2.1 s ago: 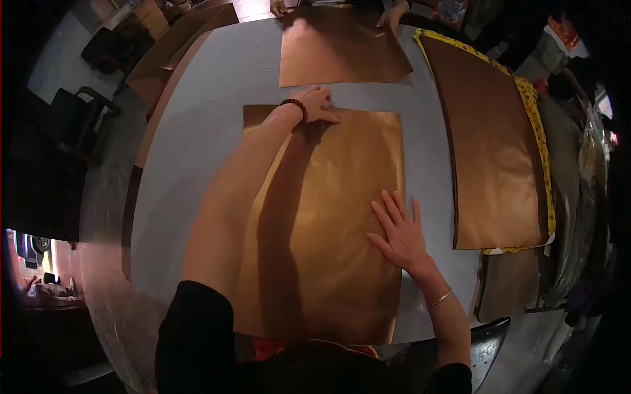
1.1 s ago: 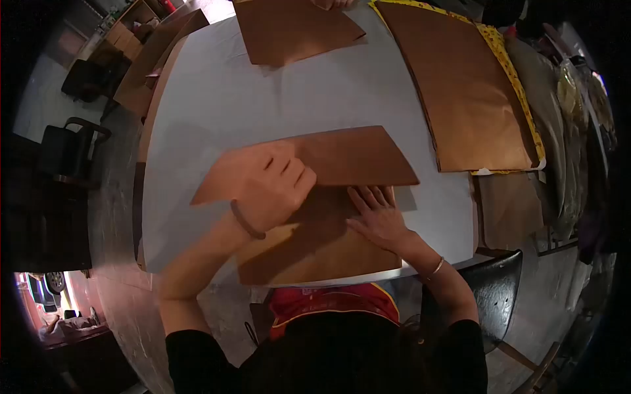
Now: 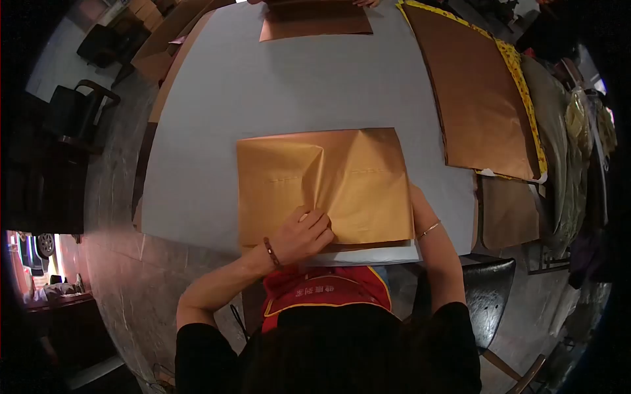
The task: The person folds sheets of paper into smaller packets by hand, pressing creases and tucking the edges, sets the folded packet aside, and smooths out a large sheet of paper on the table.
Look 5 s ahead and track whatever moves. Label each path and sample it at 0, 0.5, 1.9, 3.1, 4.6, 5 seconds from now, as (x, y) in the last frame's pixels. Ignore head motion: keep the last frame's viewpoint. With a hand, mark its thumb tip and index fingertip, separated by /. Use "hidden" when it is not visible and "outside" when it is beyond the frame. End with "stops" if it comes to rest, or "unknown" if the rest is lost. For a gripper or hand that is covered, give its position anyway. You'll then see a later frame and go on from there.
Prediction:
gold paper sheet: (323, 187) (328, 187) (330, 195) (322, 200) (309, 205) (317, 201)
left hand: (321, 235)/(323, 230) (324, 235)/(328, 229) (327, 244)/(330, 237) (325, 253)/(330, 246) (266, 262)/(272, 247) (261, 247)/(269, 234)
right hand: (381, 149)/(367, 142) (401, 203)/(399, 183) (406, 237)/(411, 212) (404, 237)/(405, 219) (393, 237)/(372, 222) (394, 244)/(377, 228)

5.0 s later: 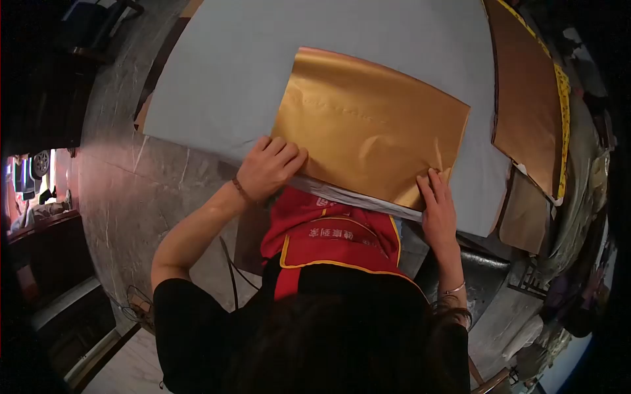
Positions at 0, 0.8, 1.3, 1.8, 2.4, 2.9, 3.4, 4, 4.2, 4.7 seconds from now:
left hand: (290, 165)/(305, 150) (288, 168)/(303, 153) (284, 177)/(296, 157) (297, 170)/(304, 152) (298, 154)/(313, 136) (301, 156)/(314, 137) (357, 129)/(360, 106) (378, 102)/(373, 76) (380, 94)/(374, 71) (366, 80)/(355, 54)
right hand: (430, 201)/(420, 178) (396, 206)/(415, 174) (393, 206)/(412, 174) (395, 205)/(413, 174) (374, 179)/(391, 153) (378, 174)/(381, 137) (386, 176)/(390, 137) stops

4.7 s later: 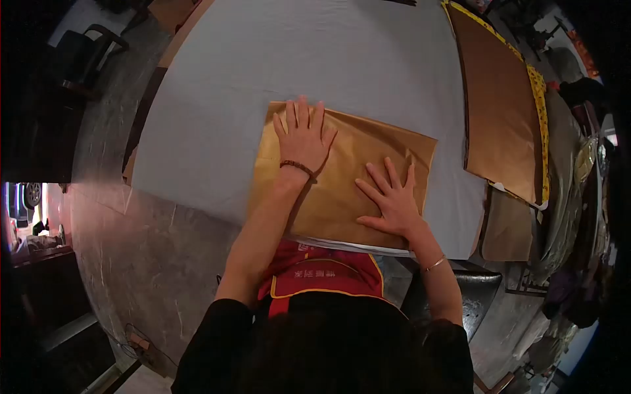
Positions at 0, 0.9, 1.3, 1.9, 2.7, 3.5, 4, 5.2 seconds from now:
left hand: (333, 129)/(320, 103) (354, 143)/(349, 114) (357, 145)/(349, 114) unknown
right hand: (359, 219)/(360, 181) (341, 153)/(354, 125) (373, 155)/(390, 132) (414, 160)/(433, 146) (431, 135)/(429, 132) (369, 148)/(383, 123) (375, 153)/(397, 124) (376, 161)/(389, 132)

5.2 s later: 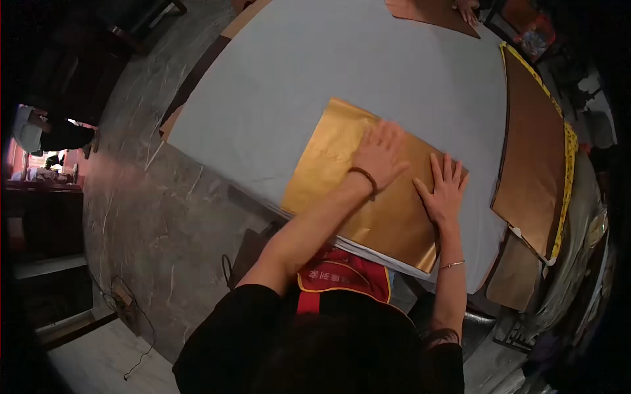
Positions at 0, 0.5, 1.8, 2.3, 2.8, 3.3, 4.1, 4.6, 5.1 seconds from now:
gold paper sheet: (373, 192) (382, 188) (396, 186) (404, 198) (407, 202) (405, 192) (380, 183) (371, 184) (375, 188)
left hand: (407, 163)/(397, 129) (404, 202)/(414, 171) (442, 222)/(452, 198) (456, 200)/(468, 178) (455, 199)/(469, 178) (449, 191)/(463, 174) (341, 113)/(329, 86) (350, 233)/(353, 201) (308, 223)/(317, 204)
right hand: (416, 180)/(434, 155) (418, 180)/(436, 156) (407, 233)/(426, 212) (393, 248)/(416, 225) (397, 262)/(409, 248) (412, 228)/(424, 209) (398, 228)/(420, 200) (399, 228)/(419, 199) (400, 234)/(420, 200)

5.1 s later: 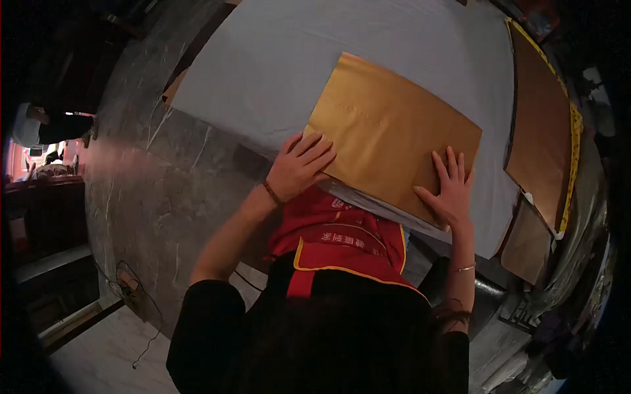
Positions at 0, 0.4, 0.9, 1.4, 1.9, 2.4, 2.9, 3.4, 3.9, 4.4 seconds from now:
gold paper sheet: (392, 138) (396, 137) (401, 139) (399, 146) (409, 139) (410, 140) (410, 143) (406, 148) (397, 162) (401, 159)
left hand: (323, 177)/(333, 153) (306, 151)/(317, 144) (332, 170)/(337, 146) (331, 143)/(334, 117) (322, 174)/(350, 156) (338, 184)/(353, 178) (348, 175)/(366, 164) (340, 172)/(364, 166) (334, 191)/(358, 180) (345, 166)/(357, 157)
right hand: (418, 188)/(437, 153) (416, 189)/(439, 157) (450, 164)/(465, 147) (459, 177)/(456, 179) (457, 184)/(455, 177) (451, 189)/(462, 169) (452, 196)/(462, 174) (459, 202)/(455, 178) (443, 203)/(435, 183) (445, 191)/(445, 180)

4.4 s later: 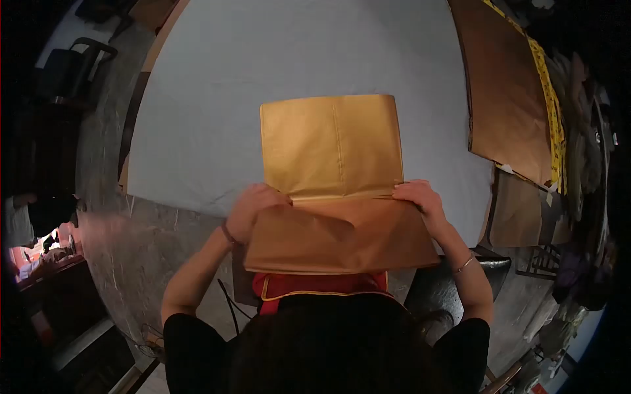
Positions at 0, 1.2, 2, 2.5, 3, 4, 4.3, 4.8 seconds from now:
gold paper sheet: (337, 192) (333, 146) stops
left hand: (281, 221)/(290, 208) (271, 166)/(269, 146) (273, 165)/(269, 145) (275, 165)/(271, 145) (270, 167)/(271, 149) (348, 150)/(340, 117) (348, 149)/(340, 115) (341, 158)/(337, 125)
right hand: (399, 206)/(395, 195) (403, 170)/(402, 164) (404, 169)/(402, 164) (401, 169)/(400, 163) (399, 169)/(399, 164) (387, 151)/(387, 141) (355, 132)/(367, 103) (360, 130)/(371, 103)

